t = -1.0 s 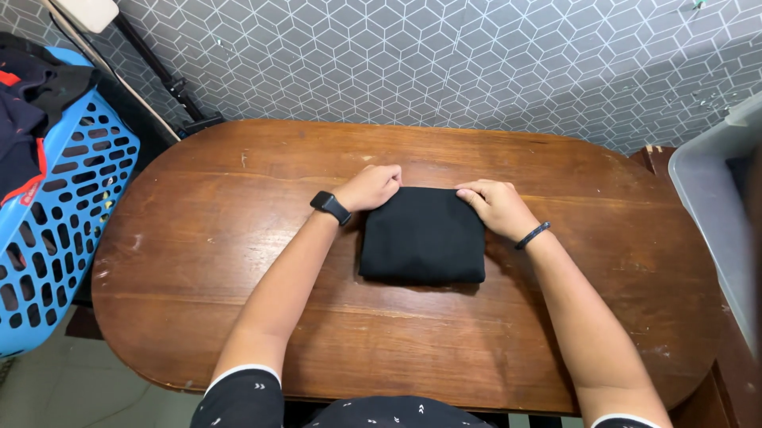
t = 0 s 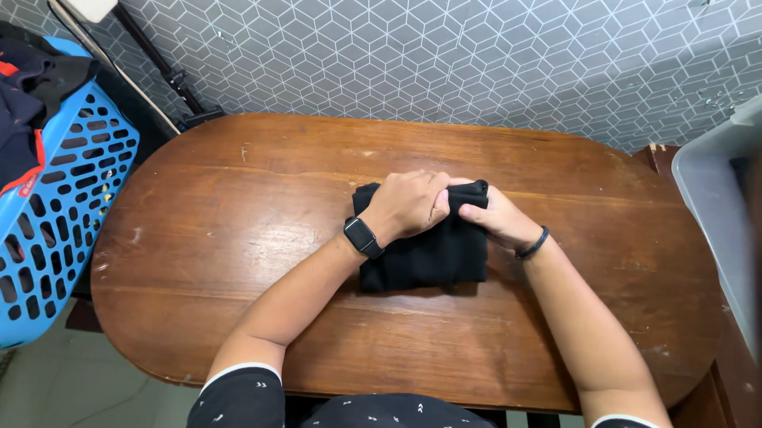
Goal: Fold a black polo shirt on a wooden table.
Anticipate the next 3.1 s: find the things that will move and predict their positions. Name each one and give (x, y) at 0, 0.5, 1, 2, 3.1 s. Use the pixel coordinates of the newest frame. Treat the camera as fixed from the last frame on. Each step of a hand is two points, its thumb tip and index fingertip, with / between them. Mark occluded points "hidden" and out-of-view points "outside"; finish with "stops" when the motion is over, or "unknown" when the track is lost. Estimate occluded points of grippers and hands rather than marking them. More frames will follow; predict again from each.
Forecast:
folded black polo shirt: (423, 241) (434, 224) (446, 215) (463, 182) (452, 225)
left hand: (445, 192)/(438, 187) (445, 195)/(413, 180) (441, 195)/(401, 178) (418, 155)/(404, 141) (437, 168)/(421, 168)
right hand: (461, 208)/(441, 185) (476, 187)/(453, 179) (490, 178)/(467, 168) (523, 150)/(493, 153) (468, 201)/(466, 197)

